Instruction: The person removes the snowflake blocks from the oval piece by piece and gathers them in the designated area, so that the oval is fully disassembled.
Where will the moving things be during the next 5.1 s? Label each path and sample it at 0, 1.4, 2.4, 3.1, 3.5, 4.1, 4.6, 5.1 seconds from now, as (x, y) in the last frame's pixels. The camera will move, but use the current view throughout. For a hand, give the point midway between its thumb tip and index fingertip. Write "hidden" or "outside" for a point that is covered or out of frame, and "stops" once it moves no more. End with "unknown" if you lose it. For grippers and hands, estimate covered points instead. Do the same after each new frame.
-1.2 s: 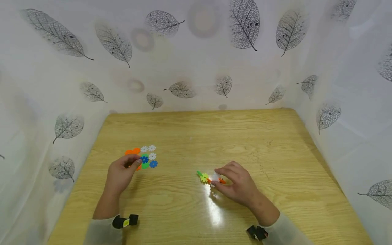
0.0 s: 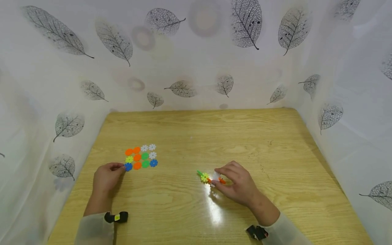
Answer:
white snowflake block: (215, 176) (215, 176) (213, 177) (209, 178) (207, 178) (204, 175) (203, 174) (185, 162)
orange snowflake block: (222, 180) (222, 180) (220, 180) (216, 182) (214, 182) (209, 177) (209, 177) (215, 176)
left hand: (122, 167) (130, 164) (184, 170) (203, 178) (205, 179) (201, 176) (199, 176) (181, 165)
right hand: (213, 178) (212, 178) (210, 179) (206, 180) (205, 179) (207, 179) (207, 180) (214, 179)

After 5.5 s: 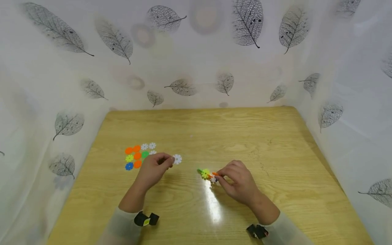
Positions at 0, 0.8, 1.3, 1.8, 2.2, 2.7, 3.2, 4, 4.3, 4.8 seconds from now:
white snowflake block: (177, 159) (163, 166) (156, 170) stops
orange snowflake block: (216, 174) (215, 174) (215, 175) (215, 175) (214, 175) (214, 174) (213, 174) (209, 173) stops
left hand: (174, 161) (159, 168) (152, 172) (150, 171) (149, 171) (150, 170) (169, 171) (204, 174) stops
right hand: (215, 177) (215, 178) (215, 178) (215, 179) (214, 178) (215, 178) (214, 176) (211, 176) (210, 177) (207, 178)

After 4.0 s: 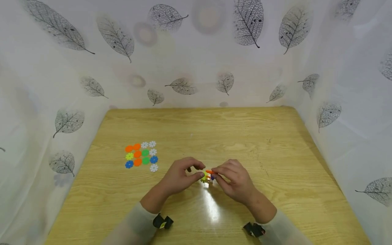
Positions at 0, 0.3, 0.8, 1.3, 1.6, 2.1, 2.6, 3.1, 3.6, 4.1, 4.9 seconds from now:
orange snowflake block: (209, 171) (209, 173) (208, 173) (206, 172) (205, 172) (190, 159) (175, 157) (160, 158) (147, 162) (145, 168) (147, 168)
orange snowflake block: hidden hidden (216, 179) (216, 178) (217, 178) (221, 176) stops
multicolored snowflake block chain: (207, 178) (207, 178) (208, 179) (209, 178) (209, 178) (214, 178) stops
left hand: (204, 173) (207, 175) (205, 174) (202, 173) (201, 173) (188, 161) (171, 157) (156, 159) (143, 163) (141, 168) (142, 169)

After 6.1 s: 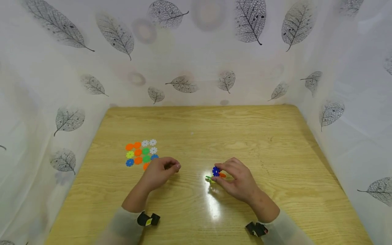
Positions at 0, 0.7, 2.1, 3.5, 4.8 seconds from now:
dark blue snowflake block: (216, 171) (213, 173) (207, 172) (195, 168) (145, 163)
orange snowflake block: (222, 175) (220, 177) (213, 175) (212, 176) (221, 172)
left hand: (179, 167) (206, 174) (204, 174) (190, 168) (141, 164)

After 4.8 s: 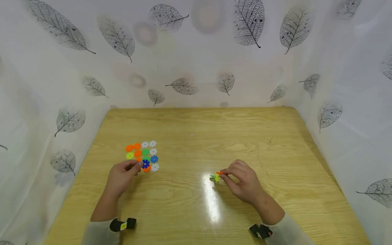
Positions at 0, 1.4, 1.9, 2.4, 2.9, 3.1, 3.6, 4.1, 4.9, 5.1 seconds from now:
dark blue snowflake block: (145, 164) (139, 169) stops
orange snowflake block: (220, 173) (220, 174) (219, 173) (218, 173) (215, 172) (214, 172) (209, 174) (208, 173) (205, 168) (204, 166)
left hand: (141, 165) (132, 171) (137, 166) (165, 166) (186, 168) (194, 170) (207, 175) (206, 174) (202, 169) (202, 168)
right hand: (219, 175) (219, 177) (219, 176) (218, 175) (216, 174) (215, 174) (210, 175) (208, 175) (206, 173) (206, 171)

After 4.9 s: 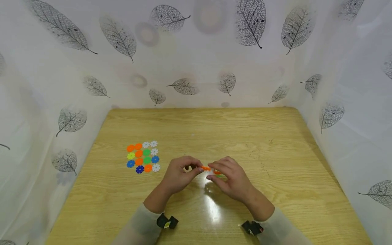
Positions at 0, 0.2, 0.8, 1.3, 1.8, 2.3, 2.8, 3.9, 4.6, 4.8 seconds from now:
orange snowflake block: (206, 168) (206, 166) (189, 155) (159, 156) (139, 163) (132, 169) (131, 171) hidden (130, 173) (130, 173)
multicolored snowflake block chain: (217, 174) (217, 172) (221, 166) (228, 165) (227, 165) (228, 164) (227, 166) (223, 169) (216, 172) (213, 174)
left hand: (203, 170) (203, 168) (188, 158) (156, 157) (134, 163) (127, 170) (125, 172) (135, 166) (193, 170) (202, 174)
right hand: (207, 173) (207, 171) (214, 167) (222, 166) (221, 166) (222, 166) (221, 167) (216, 170) (209, 174) (206, 176)

